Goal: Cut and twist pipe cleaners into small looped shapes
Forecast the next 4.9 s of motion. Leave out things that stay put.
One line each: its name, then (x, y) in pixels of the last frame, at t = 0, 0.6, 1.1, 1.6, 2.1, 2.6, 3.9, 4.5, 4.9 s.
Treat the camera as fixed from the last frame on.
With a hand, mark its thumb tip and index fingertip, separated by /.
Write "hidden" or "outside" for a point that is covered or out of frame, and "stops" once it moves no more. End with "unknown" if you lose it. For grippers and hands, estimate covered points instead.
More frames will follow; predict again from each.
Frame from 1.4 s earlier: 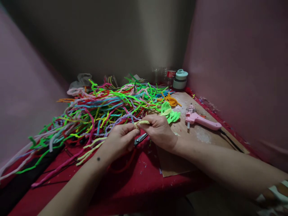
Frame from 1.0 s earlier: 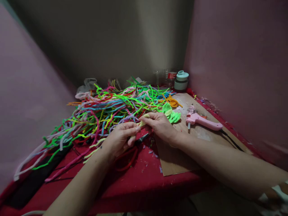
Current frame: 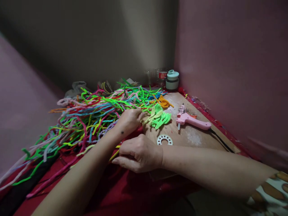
long pale yellow pipe cleaner: hidden (118, 137) (120, 132) (121, 135) (120, 110) (110, 119) (127, 113) (142, 111) (136, 111)
scissors with red and yellow handles: (116, 153) (116, 153) (116, 153) (116, 153) (116, 153) (116, 153) (119, 156) (94, 127) (106, 121)
left hand: (145, 114)/(142, 122) (110, 138)/(112, 139) (109, 139)/(108, 143) (110, 140)/(112, 142) (108, 135)/(108, 139) (113, 130)/(119, 121) (107, 162)/(110, 164) (110, 139)/(109, 134) (121, 132)/(116, 130)
right hand: (113, 164)/(126, 163) (123, 134)/(132, 145) (128, 124)/(131, 135) (129, 134)/(122, 129) (132, 113)/(131, 118) (125, 127)/(124, 131) (123, 132)/(124, 125) (123, 131)/(125, 129) (127, 120)/(127, 121)

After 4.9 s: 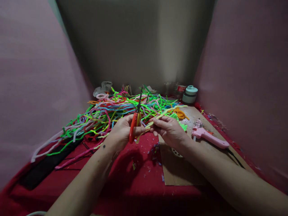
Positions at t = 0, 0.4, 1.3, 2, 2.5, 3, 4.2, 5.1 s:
long pale yellow pipe cleaner: (163, 115) (170, 110) (174, 106) (174, 108) (180, 109) (176, 109) (180, 114) (186, 110)
scissors with red and yellow handles: (137, 118) (132, 117) (142, 133) (144, 133) (144, 132) (145, 133) stops
left hand: (148, 129)/(142, 127) (144, 123)/(135, 124) (136, 138)/(136, 139) (137, 138)/(138, 140) (138, 138)/(138, 140) (139, 138)/(139, 139) (137, 138)/(140, 138) (142, 140)/(143, 140)
right hand: (154, 121)/(152, 122) (154, 120)/(156, 118) (158, 117)/(160, 115) (158, 120)/(160, 118) (158, 118)/(161, 116) (157, 119)/(161, 116) (158, 118)/(162, 117) (158, 115)/(160, 118)

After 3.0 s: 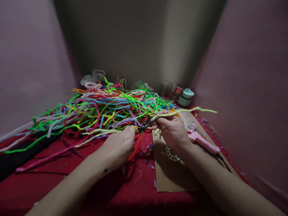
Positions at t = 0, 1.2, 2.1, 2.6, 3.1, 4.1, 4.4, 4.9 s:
long pale yellow pipe cleaner: (179, 111) (183, 117) (190, 113) (170, 117) (168, 115) (169, 121) (168, 122) (166, 123)
scissors with red and yellow handles: (139, 133) (140, 133) (141, 133) (129, 119) stops
left hand: (132, 138)/(132, 139) (130, 138)/(133, 138) (135, 141)/(137, 140) (144, 131)/(137, 129) (140, 131)/(137, 132) (141, 135)/(139, 132) (143, 133)/(140, 133) (142, 131)/(139, 133)
right hand: (157, 119)/(161, 116) (158, 118)/(162, 118) (158, 115)/(160, 119) (149, 125)/(151, 127) (145, 130)/(146, 133) (146, 130)/(146, 131) (146, 131)/(147, 132) (147, 130)/(145, 132)

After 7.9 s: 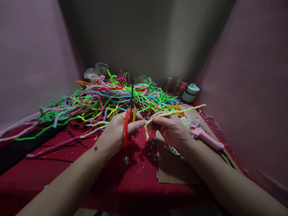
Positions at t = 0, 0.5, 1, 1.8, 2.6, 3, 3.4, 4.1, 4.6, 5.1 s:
long pale yellow pipe cleaner: (170, 113) (172, 114) (160, 116) (178, 104) (175, 105) (175, 104) (160, 113) (174, 109) (162, 108) (169, 106)
scissors with red and yellow handles: (131, 112) (133, 113) (132, 114) (143, 125) (143, 125) (143, 125) (131, 112) (139, 119) (136, 116) (136, 118)
left hand: (146, 121)/(143, 123) (147, 126)/(143, 123) (146, 126)/(141, 125) (133, 130)/(136, 129) (133, 131)/(135, 131) (133, 131)/(135, 132) (146, 121)/(142, 122) (150, 131)/(143, 133) (148, 127)/(143, 128) (142, 130)/(140, 128)
right hand: (153, 119)/(152, 120) (149, 123)/(148, 123) (152, 119)/(151, 122) (161, 110)/(160, 111) (161, 111)/(160, 112) (162, 109)/(161, 112) (156, 116)/(155, 118) (150, 119)/(149, 122) (154, 114)/(151, 118) (153, 120)/(155, 116)

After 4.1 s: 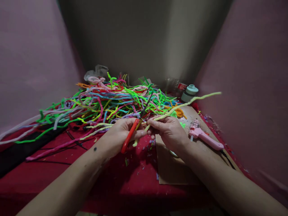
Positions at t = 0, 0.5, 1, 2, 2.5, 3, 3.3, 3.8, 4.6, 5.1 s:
long pale yellow pipe cleaner: (173, 110) (161, 109) (168, 107) (165, 112) (167, 112) (184, 101) (178, 103) (175, 105) (177, 104) (172, 106)
scissors with red and yellow handles: (139, 120) (135, 117) (136, 119) (135, 120) (137, 119) (142, 124) (142, 126) (142, 127) (142, 127) (135, 132)
left hand: (149, 132)/(142, 134) (148, 128)/(142, 129) (141, 131)/(140, 130) (144, 131)/(140, 130) (140, 127)/(137, 130) (134, 132)/(136, 130) (135, 133)/(136, 133) (135, 132)/(136, 133) (134, 132)/(136, 133) (133, 133)/(132, 135)
right hand: (150, 120)/(148, 124) (153, 116)/(151, 119) (152, 121)/(154, 117) (154, 120)/(155, 118) (152, 119)/(152, 119) (157, 114)/(158, 115) (157, 115)/(157, 114) (158, 116)/(158, 115) (159, 114)/(160, 115) (165, 109)/(167, 109)

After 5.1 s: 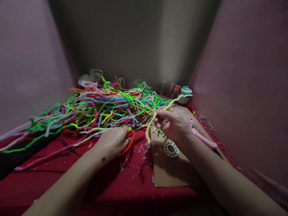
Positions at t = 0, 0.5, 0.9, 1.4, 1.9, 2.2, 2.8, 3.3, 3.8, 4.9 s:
long pale yellow pipe cleaner: (164, 109) (163, 112) (164, 102) (158, 119) (151, 130) (137, 117) (135, 118) (141, 117) (147, 120) (145, 124)
scissors with red and yellow handles: (130, 136) (131, 146) (131, 146) (131, 146) (131, 146) (131, 146) (131, 146) (133, 142) (121, 144) (131, 137)
right hand: (157, 113)/(160, 112) (154, 118)/(157, 117) (156, 109)/(156, 114) (169, 103)/(171, 104) (164, 103)/(167, 104) (163, 102)/(165, 102) (158, 111)/(163, 111) (159, 114)/(163, 112) (159, 116)/(162, 113) (156, 120)/(161, 117)

